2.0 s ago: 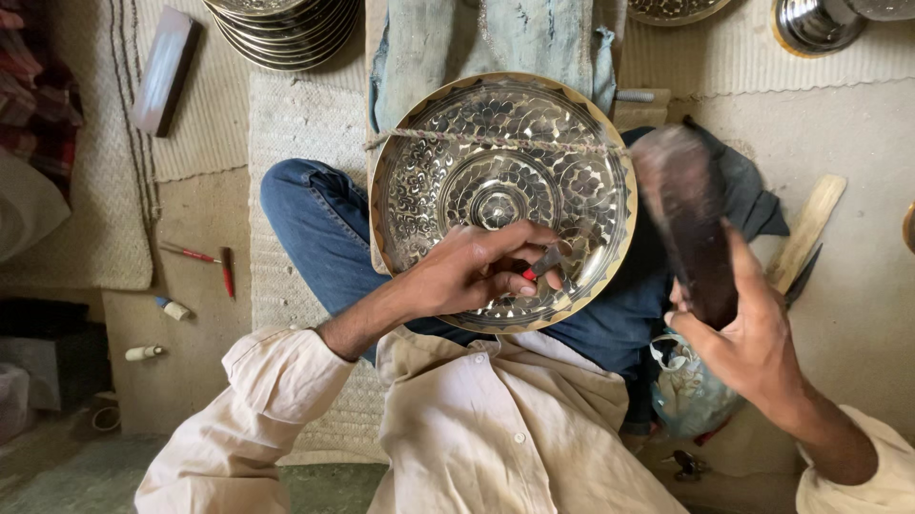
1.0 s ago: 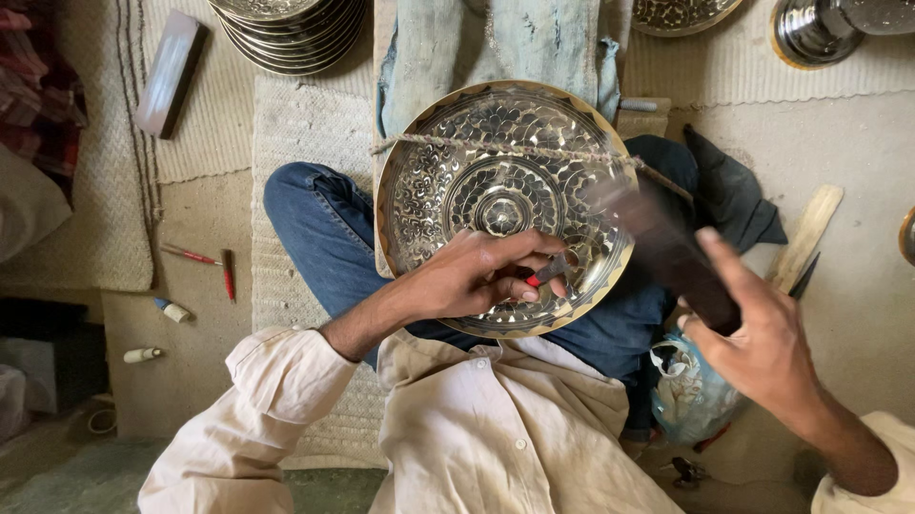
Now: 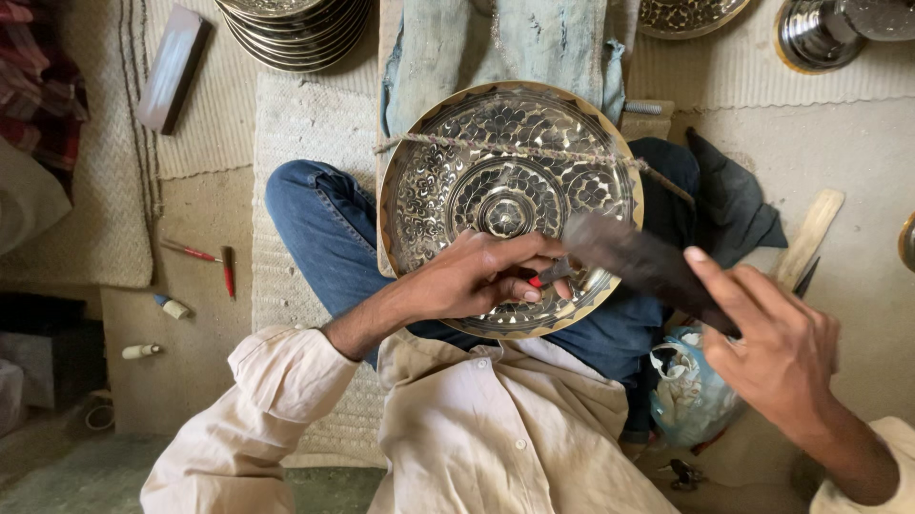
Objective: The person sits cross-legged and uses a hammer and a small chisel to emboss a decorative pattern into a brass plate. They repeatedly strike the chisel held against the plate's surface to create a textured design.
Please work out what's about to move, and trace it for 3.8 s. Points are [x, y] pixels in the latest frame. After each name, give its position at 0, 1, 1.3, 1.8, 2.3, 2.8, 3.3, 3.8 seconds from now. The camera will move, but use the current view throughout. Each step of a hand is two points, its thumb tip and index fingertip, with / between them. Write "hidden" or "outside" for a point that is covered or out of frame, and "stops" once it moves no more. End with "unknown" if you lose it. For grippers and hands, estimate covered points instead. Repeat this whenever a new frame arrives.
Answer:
dark wooden bar mallet: [661, 274] [731, 290] [781, 262] [700, 247] [637, 260] [698, 236] [650, 262] [679, 257]
small chisel with red band: [548, 276] [539, 254] [544, 270] stops
left hand: [534, 289]/[569, 254] [538, 276]/[558, 226] [537, 289]/[565, 252] [540, 289]/[568, 250] [536, 289]/[566, 254] [542, 290]/[573, 247] stops
right hand: [709, 321]/[696, 246] [636, 300]/[674, 286] [686, 322]/[777, 279] [668, 321]/[698, 255] [674, 316]/[702, 235] [675, 315]/[715, 226] [684, 312]/[696, 243] [688, 320]/[718, 242]

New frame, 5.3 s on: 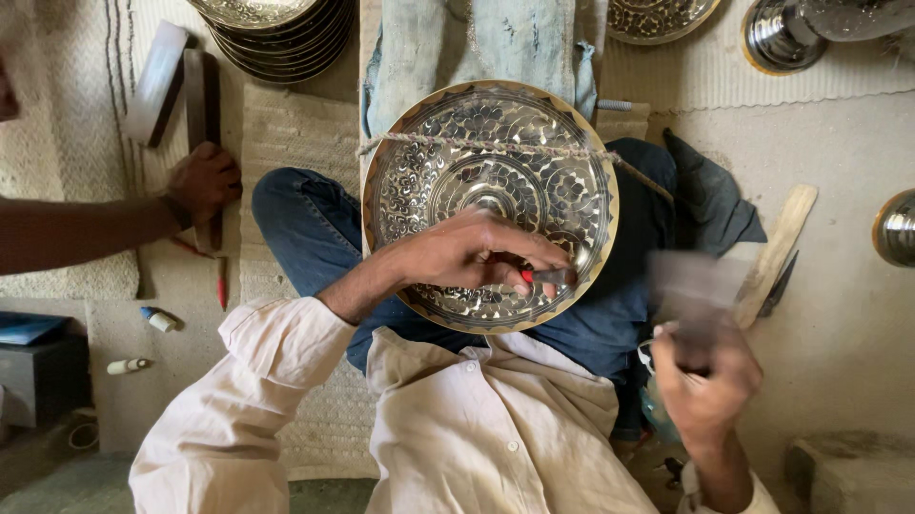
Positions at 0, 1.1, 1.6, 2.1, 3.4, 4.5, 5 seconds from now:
dark wooden bar mallet: [692, 311] [653, 285] [702, 276] [649, 282] [769, 345] [719, 306] [672, 303]
small chisel with red band: [545, 276] [544, 277] [544, 274] [544, 266] [569, 270] [572, 277] [572, 281]
left hand: [523, 281]/[570, 263] [510, 274]/[565, 259] [522, 284]/[569, 259] [507, 269]/[569, 247] [551, 286]/[595, 261] [549, 285]/[600, 267] [544, 281]/[604, 270]
right hand: [652, 336]/[706, 311] [674, 333]/[698, 266] [682, 328]/[700, 272] [682, 314]/[705, 267] [683, 359]/[748, 346] [693, 346]/[745, 294] [697, 341]/[720, 297]

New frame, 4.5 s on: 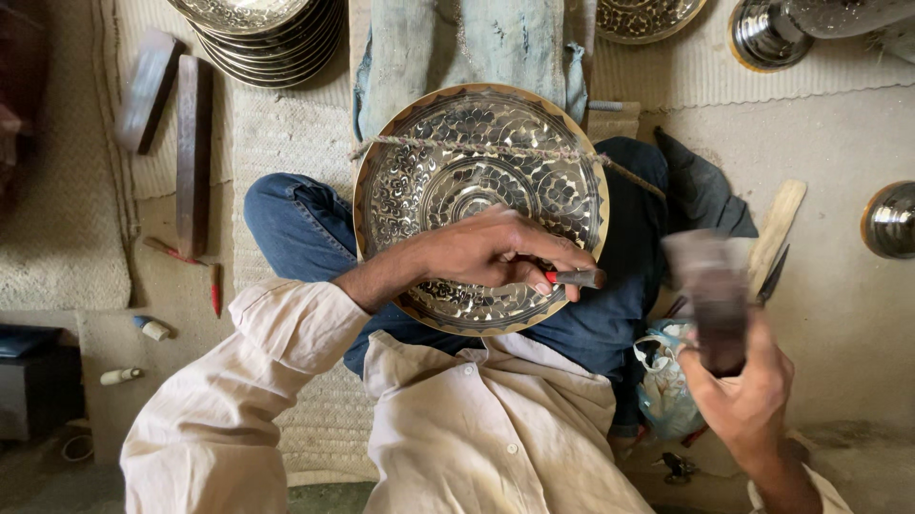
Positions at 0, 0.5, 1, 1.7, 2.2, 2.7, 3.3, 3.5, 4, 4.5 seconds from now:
dark wooden bar mallet: [713, 303] [667, 301] [697, 302] [752, 298] [718, 283] [692, 243] [633, 240] [618, 243] [627, 230] [629, 225]
small chisel with red band: [569, 278] [569, 282] [571, 283] [573, 270] [541, 228] [520, 254] stops
left hand: [547, 287]/[596, 267] [541, 283]/[600, 270] [520, 277]/[598, 270] [534, 278]/[593, 252] [541, 253]/[564, 206] [508, 270]/[526, 223] [515, 269]/[530, 222] [514, 267]/[531, 219] [513, 267]/[529, 219] [508, 264]/[532, 221]
right hand: [689, 342]/[738, 291] [693, 337]/[715, 294] [698, 347]/[732, 296] [710, 338]/[775, 291] [637, 315]/[699, 283] [636, 294]/[689, 247] [658, 290]/[667, 243] [661, 288]/[654, 217] [654, 283]/[659, 204] [661, 281]/[645, 204]

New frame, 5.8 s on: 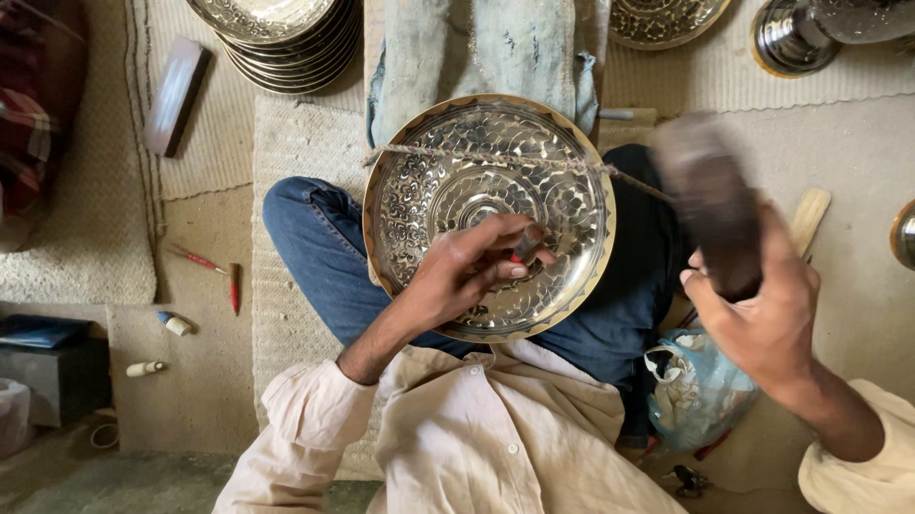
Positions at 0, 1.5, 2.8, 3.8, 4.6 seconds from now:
dark wooden bar mallet: [715, 211] [598, 212] [614, 221] [610, 228] [655, 144]
small chisel with red band: [520, 251] [478, 258] [484, 258] [486, 265] [484, 257]
left hand: [519, 269]/[535, 222] [489, 272]/[476, 233] [492, 269]/[483, 233] [496, 275]/[490, 242] [492, 270]/[492, 227]
right hand: [685, 268]/[730, 211] [653, 242]/[589, 187] [658, 246]/[594, 169] [667, 244]/[589, 175] [669, 229]/[692, 118]

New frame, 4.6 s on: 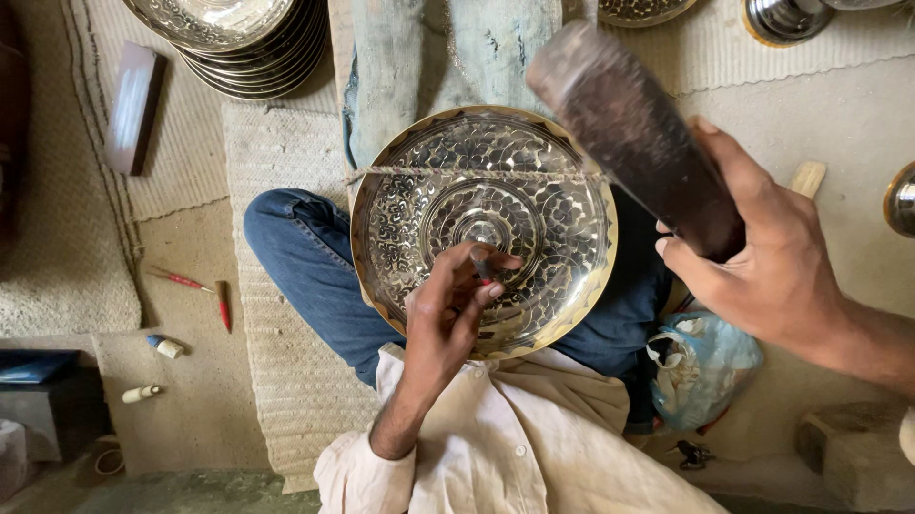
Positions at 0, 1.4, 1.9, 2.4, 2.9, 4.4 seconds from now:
dark wooden bar mallet: [658, 157] [634, 169] [635, 243] [618, 219] [616, 205] [628, 228]
left hand: [492, 284]/[489, 242] [500, 301]/[481, 252] [506, 303]/[482, 251] [504, 302]/[484, 251] [505, 303]/[486, 254] [495, 296]/[481, 251]
right hand: [674, 240]/[700, 135] [662, 247]/[609, 173] [682, 268]/[603, 198] [681, 265]/[612, 181] [685, 259]/[607, 196] [696, 239]/[611, 191]

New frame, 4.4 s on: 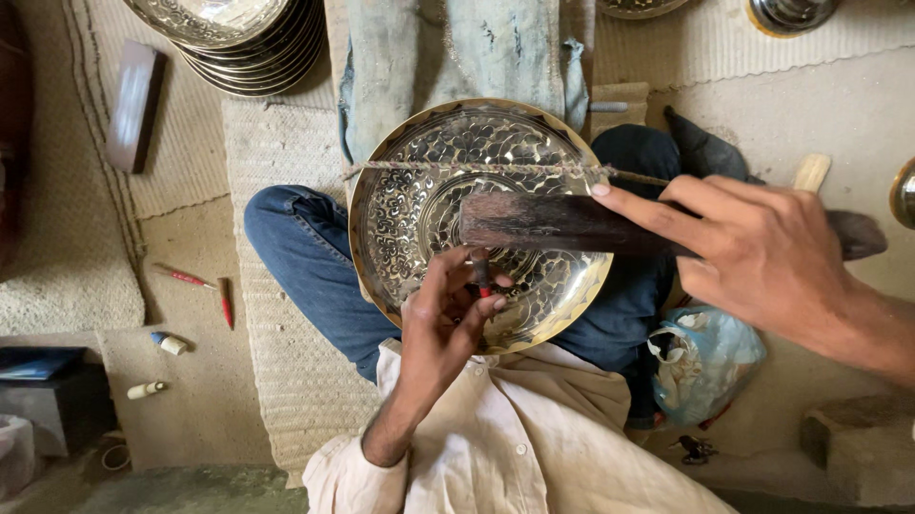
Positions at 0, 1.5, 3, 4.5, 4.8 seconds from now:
dark wooden bar mallet: [629, 227] [612, 196] [625, 234] [617, 207] [603, 239]
right hand: [698, 238]/[612, 190] [664, 262]/[614, 171] [667, 244]/[597, 178] [670, 275]/[619, 178] [676, 278]/[598, 195]

